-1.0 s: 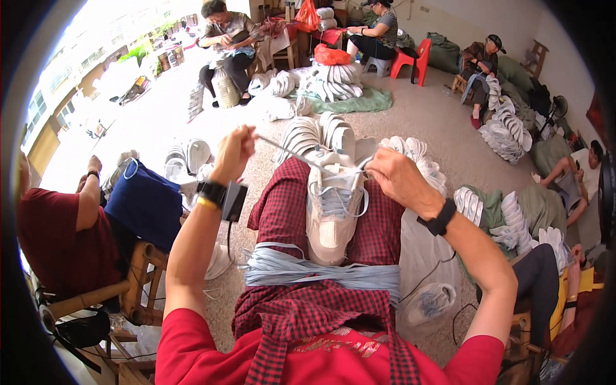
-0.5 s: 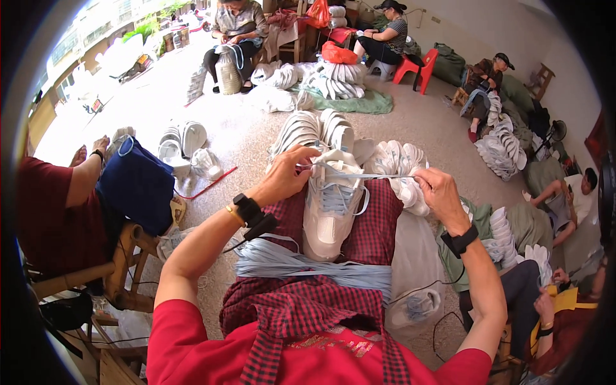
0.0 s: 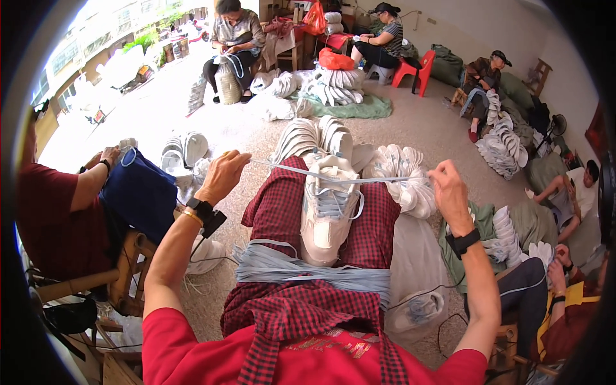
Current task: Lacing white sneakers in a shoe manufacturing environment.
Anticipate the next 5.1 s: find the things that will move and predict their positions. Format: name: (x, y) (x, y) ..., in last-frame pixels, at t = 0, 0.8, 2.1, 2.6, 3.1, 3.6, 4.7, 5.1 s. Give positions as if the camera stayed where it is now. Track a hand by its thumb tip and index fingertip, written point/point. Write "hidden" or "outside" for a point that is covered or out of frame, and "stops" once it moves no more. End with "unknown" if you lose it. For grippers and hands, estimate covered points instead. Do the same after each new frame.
white sneaker upper with blue laces: (328, 210) (328, 210) (327, 212) (331, 211) (331, 211) (325, 213) (316, 212) (404, 154)
light blue shoelace: (333, 195) (332, 202) (334, 202) (340, 201) (339, 200) (330, 200) (313, 207) (425, 134)
left hand: (246, 164)/(250, 158) (298, 170)/(306, 167) (312, 177)/(312, 174) (316, 180)/(317, 167) (318, 176)/(320, 173) (316, 176)/(316, 175) (280, 186)/(283, 179) (292, 181)/(298, 175)
right hand: (435, 177)/(431, 171) (361, 189)/(363, 186) (365, 189)/(358, 183) (361, 184)/(365, 188) (357, 147)/(359, 154) (331, 178)/(327, 169) (304, 185)/(318, 173) (418, 136)/(393, 138)

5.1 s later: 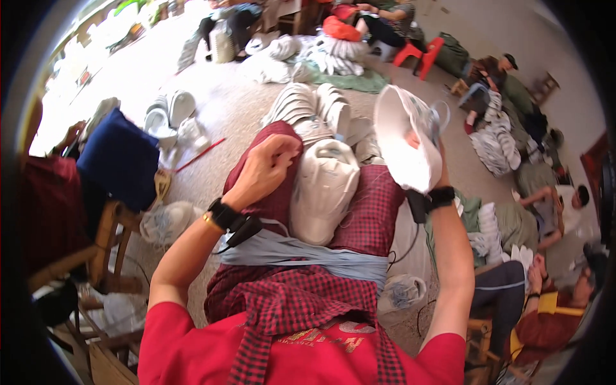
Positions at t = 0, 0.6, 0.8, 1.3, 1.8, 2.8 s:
white sneaker upper with blue laces: (410, 138) (410, 169) (429, 190) (417, 197) (335, 160) hidden
light blue shoelace: (434, 121) (434, 140) (462, 166) (451, 175) (345, 154) hidden
unlaced white sneaker upper: (322, 191) (317, 194) (323, 188) (330, 133) (205, 146) (322, 190)
left hand: (287, 153)/(294, 147) (325, 155)/(330, 147) (329, 148)/(330, 134) (286, 96)/(296, 90) (174, 112)/(182, 87) (332, 141)/(332, 130)
right hand: (426, 121)/(400, 119) (428, 140)/(411, 132) (444, 168)/(432, 158) (451, 185)/(439, 169) (366, 118)/(360, 123) (343, 183)/(347, 145)

